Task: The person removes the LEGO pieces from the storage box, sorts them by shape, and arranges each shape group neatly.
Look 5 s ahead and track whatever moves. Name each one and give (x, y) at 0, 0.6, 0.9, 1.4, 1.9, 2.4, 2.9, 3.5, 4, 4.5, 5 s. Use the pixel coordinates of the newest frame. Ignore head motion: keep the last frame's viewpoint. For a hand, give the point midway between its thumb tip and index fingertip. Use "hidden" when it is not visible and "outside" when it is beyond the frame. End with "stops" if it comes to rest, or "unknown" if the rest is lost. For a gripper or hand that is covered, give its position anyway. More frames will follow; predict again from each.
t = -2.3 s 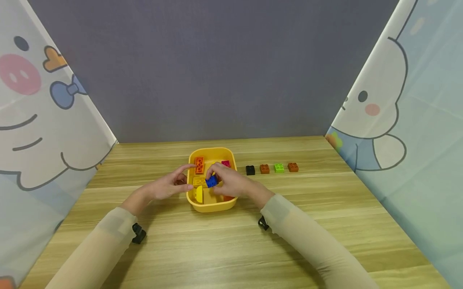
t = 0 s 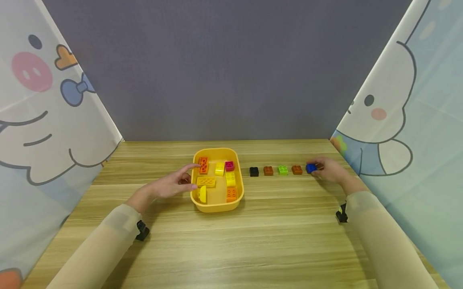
pink square LEGO brick: (229, 166) (229, 166) (229, 166) (229, 166) (229, 166) (229, 166) (225, 167) (222, 168) stops
right hand: (313, 169) (314, 170) (313, 168) (295, 158) (253, 156) (225, 162) (222, 169) (215, 173) (214, 171) stops

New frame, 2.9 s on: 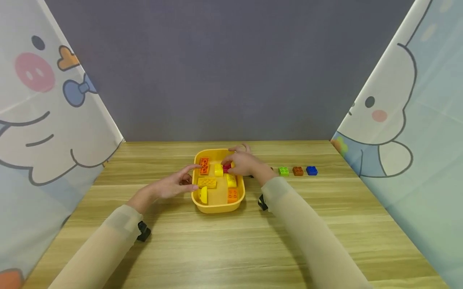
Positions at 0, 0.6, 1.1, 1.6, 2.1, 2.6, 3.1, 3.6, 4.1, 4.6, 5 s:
pink square LEGO brick: (226, 168) (223, 169) (222, 169) (222, 167) (221, 166) (223, 163) (242, 159) (276, 158) (313, 159) (329, 165) (327, 169)
right hand: (223, 169) (216, 174) (215, 172) (217, 171) (216, 169) (219, 166) (239, 161) (274, 160) (313, 159) (331, 165) (330, 172)

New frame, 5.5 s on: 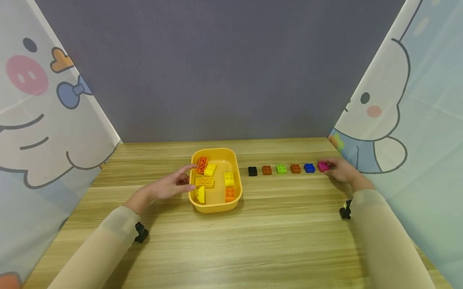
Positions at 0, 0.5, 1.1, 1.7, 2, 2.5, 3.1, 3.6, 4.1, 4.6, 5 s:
yellow curved LEGO brick: (205, 182) (205, 182) (205, 182) (205, 182) (205, 182) (209, 182) (213, 185) (212, 183) (210, 180) (215, 166) (239, 165)
right hand: (327, 169) (326, 163) (299, 157) (234, 168) (209, 175) (205, 188) (207, 189) (210, 185) (207, 183) (214, 170) (238, 169)

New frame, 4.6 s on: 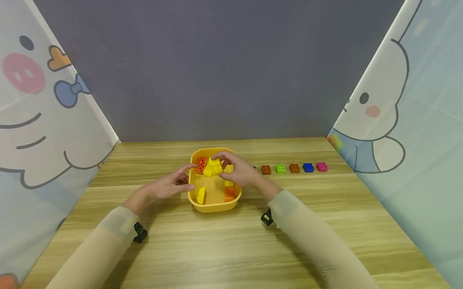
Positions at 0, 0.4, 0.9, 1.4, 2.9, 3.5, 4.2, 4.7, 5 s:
yellow curved LEGO brick: (215, 166) (240, 166) (255, 177) (257, 187) stops
yellow curved LEGO brick: (201, 195) (201, 195) (201, 195) (201, 195) (201, 195) (201, 195) (204, 196) (208, 194) (205, 187)
right hand: (213, 170) (238, 169) (255, 178) (256, 188) (255, 180) (214, 180) (199, 202) (205, 199) (203, 190)

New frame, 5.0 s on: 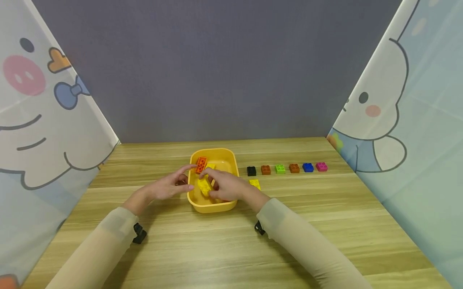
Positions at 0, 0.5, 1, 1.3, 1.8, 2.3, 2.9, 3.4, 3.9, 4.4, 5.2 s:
yellow curved LEGO brick: (205, 187) (207, 178) (237, 167) (249, 168) (262, 172) (269, 185) stops
right hand: (202, 190) (204, 181) (235, 171) (248, 172) (262, 175) (269, 186) (270, 186) (271, 185) (272, 182) (240, 171) (208, 173)

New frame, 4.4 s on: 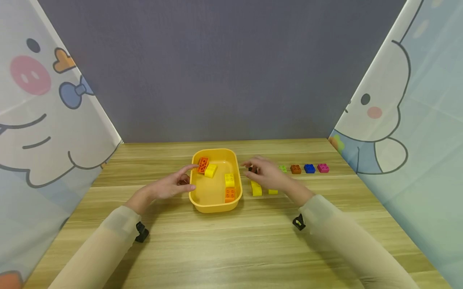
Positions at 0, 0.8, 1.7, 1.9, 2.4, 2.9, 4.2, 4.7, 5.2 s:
yellow curved LEGO brick: (211, 170) (209, 171) (210, 180) (212, 178) (211, 176) (210, 175) (221, 159) (256, 165) (280, 176)
right hand: (242, 172) (209, 173) (208, 181) (208, 179) (208, 178) (206, 176) (217, 161) (255, 167) (282, 179)

